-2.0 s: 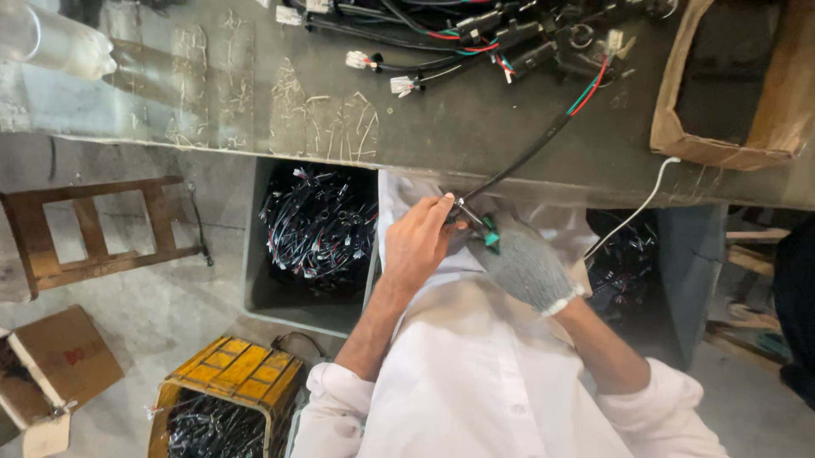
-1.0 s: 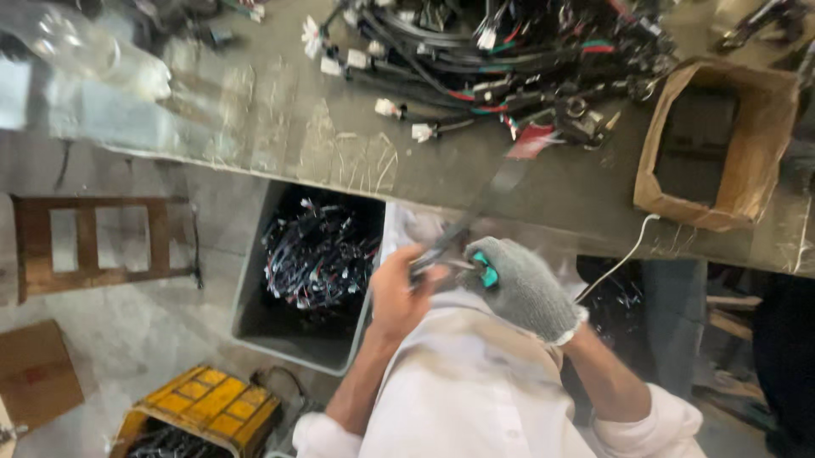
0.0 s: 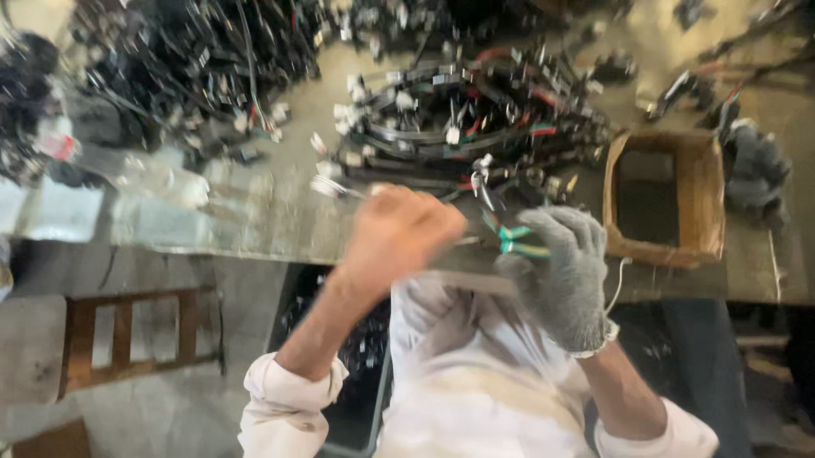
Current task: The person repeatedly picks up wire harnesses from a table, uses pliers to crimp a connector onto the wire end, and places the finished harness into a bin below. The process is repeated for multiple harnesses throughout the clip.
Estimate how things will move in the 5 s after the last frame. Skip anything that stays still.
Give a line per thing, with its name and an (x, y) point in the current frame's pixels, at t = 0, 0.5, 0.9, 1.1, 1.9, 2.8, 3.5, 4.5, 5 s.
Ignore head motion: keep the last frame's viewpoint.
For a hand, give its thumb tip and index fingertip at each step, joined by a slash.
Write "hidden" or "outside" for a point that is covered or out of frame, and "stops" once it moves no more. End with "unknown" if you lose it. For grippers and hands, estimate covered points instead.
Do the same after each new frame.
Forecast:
teal-handled pliers: (512, 240) (511, 245) (511, 245) (511, 245) (511, 245) (511, 245) (495, 333) (492, 343) (478, 327)
black wire harness: (427, 204) (470, 313) (435, 304) (493, 263) (569, 293) (502, 257) (519, 278) (509, 265) (505, 261)
left hand: (439, 239)/(450, 231) (425, 292)/(411, 285) (347, 278)/(340, 270) (431, 300)/(415, 266) (478, 338)/(486, 323) (457, 303)/(458, 289) (466, 343)/(461, 320) (465, 325)/(457, 301) (460, 318)/(448, 296)
right hand: (504, 255)/(531, 222) (486, 331)/(487, 323) (484, 322)/(479, 311) (494, 313)/(487, 316) (486, 345)/(488, 324) (489, 309)/(515, 261) (489, 338)/(481, 316) (477, 354)/(471, 325) (457, 334)/(456, 311)

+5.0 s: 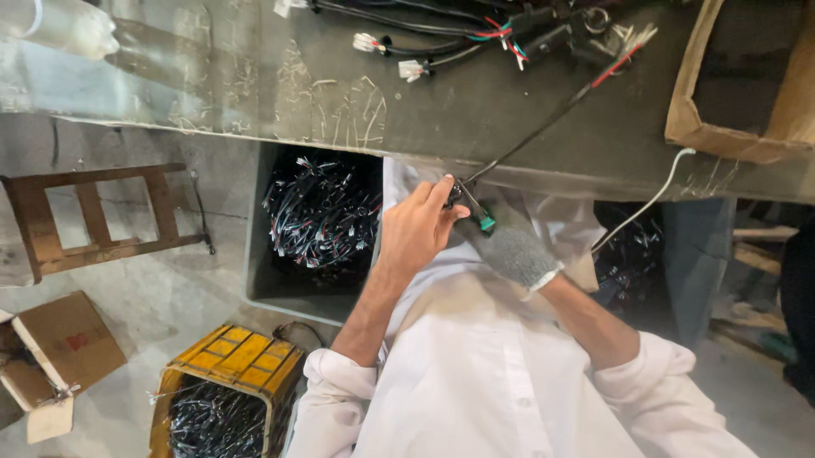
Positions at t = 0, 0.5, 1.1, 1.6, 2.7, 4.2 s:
teal-handled pliers: (483, 218) (508, 219) (537, 116) (545, 108) (546, 106) (547, 114)
black wire harness: (528, 139) (514, 152) hidden hidden hidden hidden
left hand: (464, 209)/(450, 181) (455, 233)/(438, 200) (437, 56)/(436, 34) outside outside outside
right hand: (457, 225)/(458, 199) (483, 230)/(490, 202) (498, 135)/(533, 87) (506, 127)/(543, 78) (508, 123)/(548, 74) (507, 133)/(545, 85)

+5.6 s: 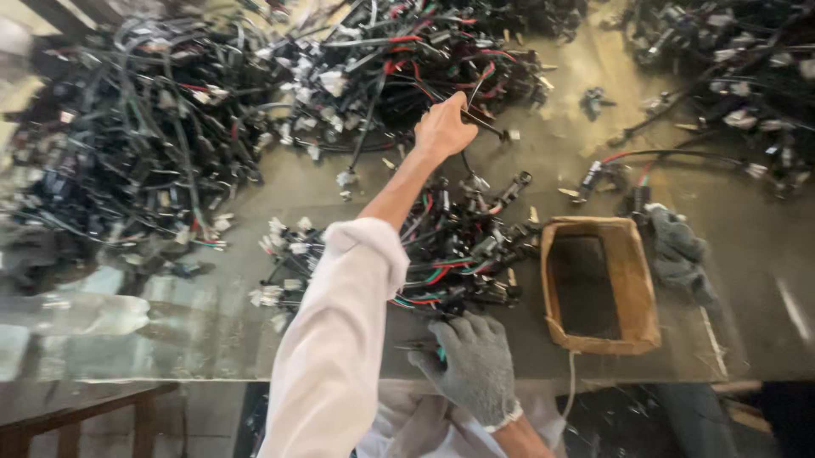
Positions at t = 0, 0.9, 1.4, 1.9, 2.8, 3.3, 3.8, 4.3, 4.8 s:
bunch of black wire harnesses: (401, 51) (401, 51) (365, 9) (340, 4) (396, 238) (385, 251) stops
black wire harness: hidden hidden hidden hidden hidden hidden (385, 302) (455, 453) (430, 451)
left hand: (472, 120)/(470, 102) (398, 79)/outside (369, 13)/outside (331, 54)/(315, 15) (390, 260)/(383, 240) (365, 260)/(364, 256) (386, 298)/(374, 285) outside/(431, 436) (363, 435)/(345, 429)
right hand: (414, 356)/(437, 327) (413, 353)/(434, 321) (417, 351)/(436, 319) (411, 359)/(434, 327) (420, 364)/(437, 344) (451, 415)/(462, 392) (450, 448)/(460, 417) (477, 452)/(475, 439) outside/(441, 441)

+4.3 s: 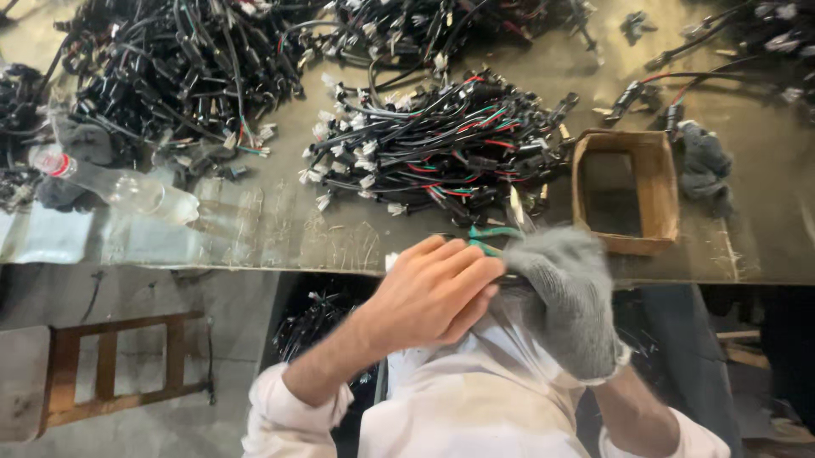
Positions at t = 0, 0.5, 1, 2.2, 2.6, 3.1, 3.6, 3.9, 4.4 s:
teal-handled pliers: (484, 240) (484, 240) (484, 240) (484, 240) (484, 240) (484, 240) (478, 248) (508, 316) (493, 335)
black wire harness: (499, 275) (467, 301) (457, 294) (542, 292) (544, 285) (516, 285) (483, 254) (502, 279) (504, 285)
left hand: (473, 280)/(479, 261) (410, 282)/(394, 277) (391, 279)/(374, 270) (471, 334)/(462, 308) (464, 325)/(464, 306) (472, 331)/(474, 311) (434, 293)/(439, 283) (460, 334)/(448, 308) (463, 335)/(456, 316)
right hand: (518, 278)/(519, 260) (483, 318)/(475, 301) (479, 319)/(479, 296) (491, 315)/(491, 298) (473, 319)/(475, 300) (475, 324)/(482, 314) (466, 284)/(484, 242) (485, 309)/(479, 301) (478, 338)/(481, 329)

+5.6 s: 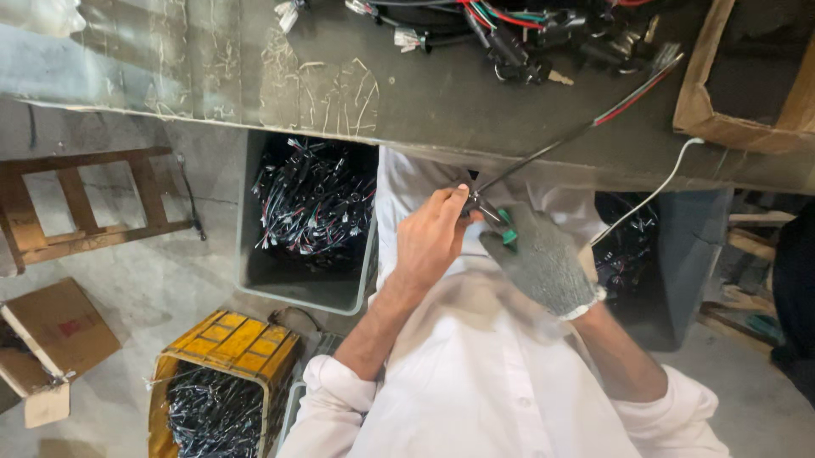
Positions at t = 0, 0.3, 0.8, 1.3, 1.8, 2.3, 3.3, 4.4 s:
teal-handled pliers: (504, 226) (498, 216) (513, 216) (534, 136) (540, 114) (577, 113) (551, 109) (551, 109)
black wire harness: (541, 153) (543, 144) (535, 153) (319, 211) hidden hidden hidden hidden
black wire harness: hidden hidden hidden hidden hidden outside (460, 172) (565, 161)
left hand: (476, 215)/(464, 186) (475, 210)/(461, 184) (487, 214)/(466, 184) (355, 210)/(310, 197) outside (558, 90)/(581, 52) (355, 123)/(343, 127) (496, 217)/(499, 198)
right hand: (489, 238)/(504, 217) (483, 221)/(493, 193) (499, 230)/(510, 207) (506, 158)/(530, 113) (505, 137)/(542, 87) (544, 147)/(637, 74) (508, 212)/(507, 189) (499, 212)/(513, 198)

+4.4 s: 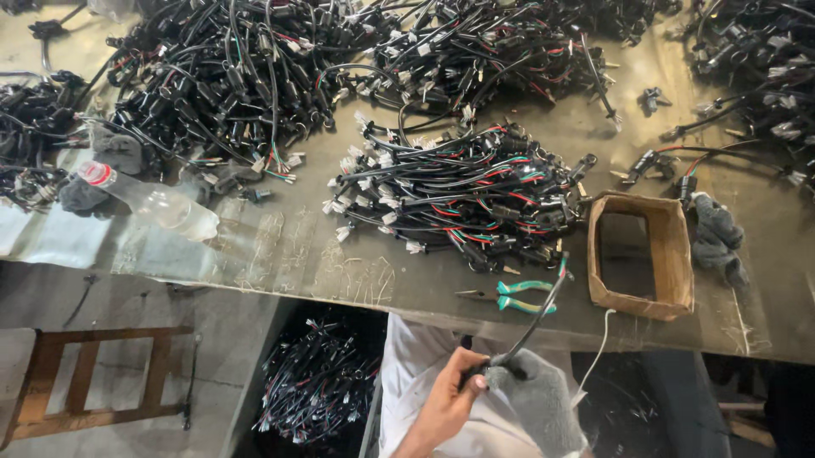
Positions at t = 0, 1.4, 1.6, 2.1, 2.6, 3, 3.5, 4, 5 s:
teal-handled pliers: (509, 296) (514, 363) (499, 380) (498, 373) (489, 388) (484, 379) (491, 369) (501, 300) (516, 302)
black wire harness: (528, 333) (526, 318) (516, 323) (512, 322) (502, 313) (501, 311) (502, 315) hidden hidden
left hand: (485, 377)/(485, 362) (473, 383)/(465, 356) (476, 382)/(465, 357) (469, 372)/(465, 356) (464, 372)/(458, 346) (451, 364)/(450, 340) (455, 363)/(459, 351) (372, 344)/(339, 325) (425, 204)/(429, 197)
right hand: (486, 374)/(496, 362) (486, 355)/(484, 356) (483, 381)/(485, 371) (491, 387)/(489, 360) (476, 398)/(485, 371) (473, 389)/(485, 368) (479, 383)/(477, 357) (477, 314)/(496, 283) (497, 246)/(528, 195)

